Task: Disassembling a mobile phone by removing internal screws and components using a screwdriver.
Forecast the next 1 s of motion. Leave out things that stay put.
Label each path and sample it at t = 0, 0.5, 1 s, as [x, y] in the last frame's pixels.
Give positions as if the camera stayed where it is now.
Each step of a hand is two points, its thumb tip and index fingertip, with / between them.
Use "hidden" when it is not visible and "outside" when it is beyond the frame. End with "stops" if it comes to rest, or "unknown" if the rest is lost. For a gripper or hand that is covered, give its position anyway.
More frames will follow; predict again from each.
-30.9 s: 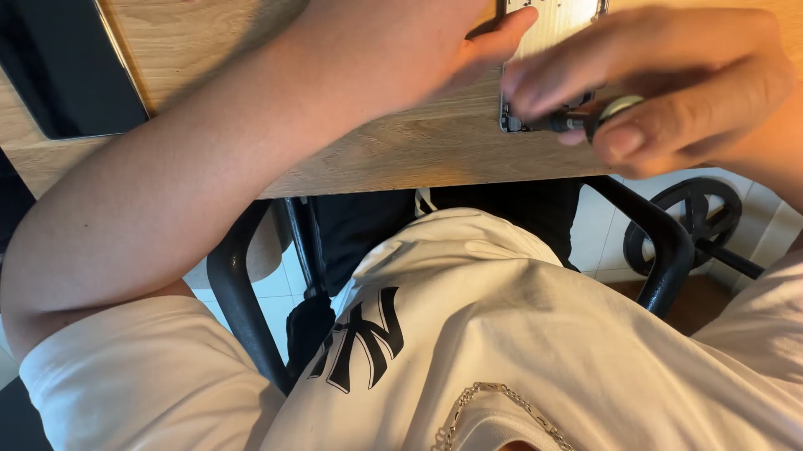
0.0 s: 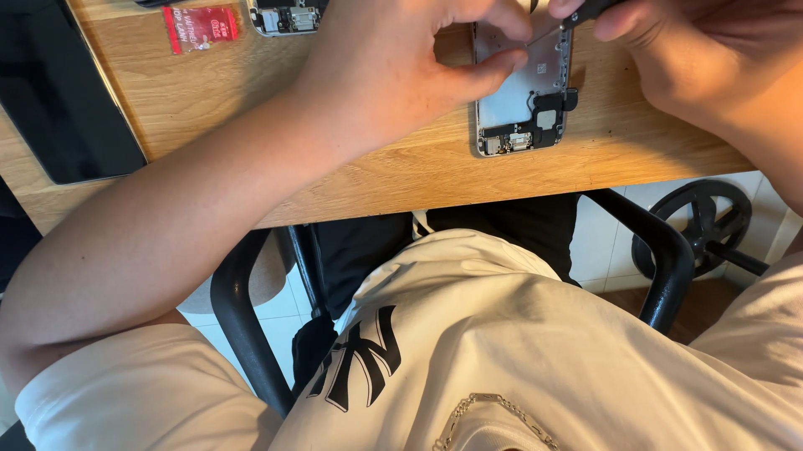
left hand: [517, 59]/[524, 51] [521, 60]/[522, 60] [493, 69]/[510, 62]

